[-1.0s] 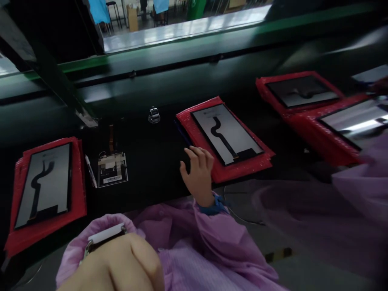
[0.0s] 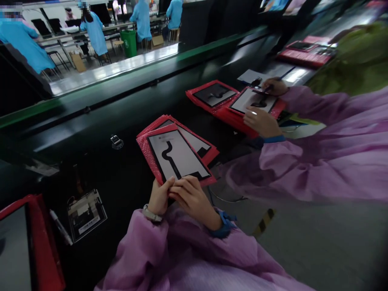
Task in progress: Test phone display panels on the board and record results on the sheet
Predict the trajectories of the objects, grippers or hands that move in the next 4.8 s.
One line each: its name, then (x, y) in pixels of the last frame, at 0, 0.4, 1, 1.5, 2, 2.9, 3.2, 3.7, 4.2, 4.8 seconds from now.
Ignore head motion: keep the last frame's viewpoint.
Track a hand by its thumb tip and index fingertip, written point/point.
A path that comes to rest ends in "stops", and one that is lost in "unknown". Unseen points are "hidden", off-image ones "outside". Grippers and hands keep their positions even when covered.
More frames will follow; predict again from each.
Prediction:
display panel with black ribbon cable: (177, 157) (143, 177) (136, 183) (130, 184) stops
red bubble wrap sleeve: (177, 160) (142, 183) (137, 189) (133, 189) (136, 185) stops
blue pen: (147, 153) (147, 153) (147, 153) (147, 153) (148, 154) (158, 216) (197, 163) (155, 191) (156, 191) (220, 140)
blue pen cap: hidden hidden hidden hidden hidden (146, 242) (121, 256) (128, 224) (128, 224) (127, 218)
left hand: (178, 176)/(172, 174) (144, 206)/(137, 201) (123, 216)/(115, 200) (137, 213)/(121, 199) (134, 213)/(123, 197) (143, 241)/(150, 264) (117, 250)/(127, 275) (128, 228)/(130, 215) (128, 228)/(129, 214) (126, 222)/(126, 213)
right hand: (174, 192)/(169, 191) (173, 186)/(172, 175) (160, 189)/(159, 179) (156, 186)/(154, 177) (151, 160)/(147, 154) (140, 233)/(148, 235) (184, 172)/(184, 180) (140, 193)/(147, 198) (142, 191)/(151, 199) (204, 138)/(210, 145)

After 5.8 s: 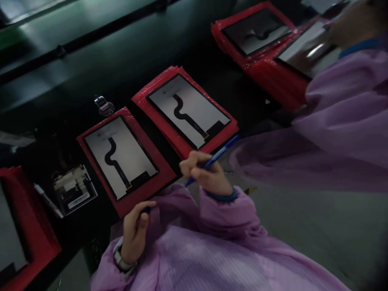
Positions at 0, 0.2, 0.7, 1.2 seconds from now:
blue pen: (212, 160) (178, 185) (173, 198) (165, 212)
blue pen cap: (146, 211) (157, 213) (149, 218) hidden
left hand: (142, 212)/(149, 205) (156, 213)/(166, 206) (153, 221)/(149, 197) (149, 234)/(133, 206)
right hand: (194, 169)/(199, 171) (159, 198)/(170, 197) (152, 203)/(133, 200) (144, 220)/(122, 223)

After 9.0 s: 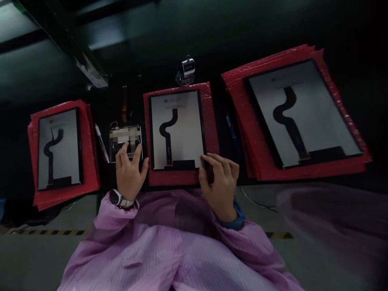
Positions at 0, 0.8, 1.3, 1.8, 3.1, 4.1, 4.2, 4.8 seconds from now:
display panel with black ribbon cable: (178, 129) (180, 127) (129, 135) (130, 135) (176, 129) stops
orange test board ribbon cable: (125, 105) (125, 105) hidden hidden (120, 108) (142, 111) (143, 114) (148, 125)
left hand: (146, 158)/(140, 145) (165, 161)/(159, 150) (102, 101)/(126, 116) (120, 110)/(129, 114) (117, 97)/(111, 91) (146, 111)/(152, 112) (147, 113)/(153, 116) (156, 124)/(156, 132)
right hand: (202, 167)/(201, 157) (210, 171)/(211, 160) (147, 177)/(142, 151) (140, 181)/(145, 150) (161, 134)/(161, 109) (174, 117)/(160, 124) (181, 112)/(162, 131) (162, 128)/(163, 133)

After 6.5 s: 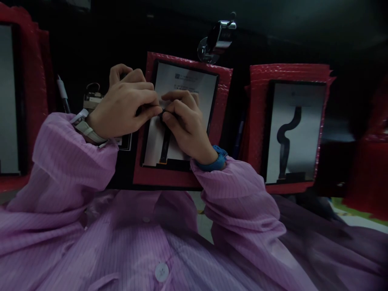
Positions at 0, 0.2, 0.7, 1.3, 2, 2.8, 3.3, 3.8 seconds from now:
display panel with black ribbon cable: (179, 116) (179, 116) (179, 116) (179, 116) (179, 116) (185, 114) (110, 105) (125, 125)
orange test board ribbon cable: (145, 107) (144, 107) (144, 107) (126, 101) (126, 101) (126, 101) hidden hidden
left hand: (164, 110)/(155, 117) (166, 110)/(158, 115) (164, 111)/(155, 115) (113, 133)/(116, 124) (114, 145)/(124, 127) (145, 163)/(143, 150) unknown
right hand: (163, 114)/(163, 121) (163, 115)/(163, 121) (162, 115)/(160, 120) (192, 96)/(176, 96) (198, 94)/(187, 91) (227, 163)/(233, 134) (148, 144)/(147, 116) (79, 219)/(54, 123)

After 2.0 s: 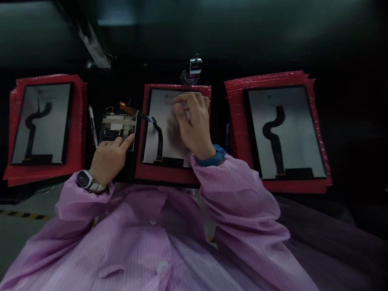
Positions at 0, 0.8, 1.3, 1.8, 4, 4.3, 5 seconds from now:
display panel with black ribbon cable: (172, 129) (172, 121) (118, 117) (123, 124) (138, 105) (124, 111) (121, 111)
left hand: (124, 148)/(133, 135) (144, 159)/(144, 150) unknown
right hand: (177, 105)/(171, 105) (200, 151)/(208, 130) (142, 139)/(143, 123) (95, 170)/(90, 119) (102, 166)/(103, 125) (130, 140)/(127, 98) (139, 120)/(143, 107)

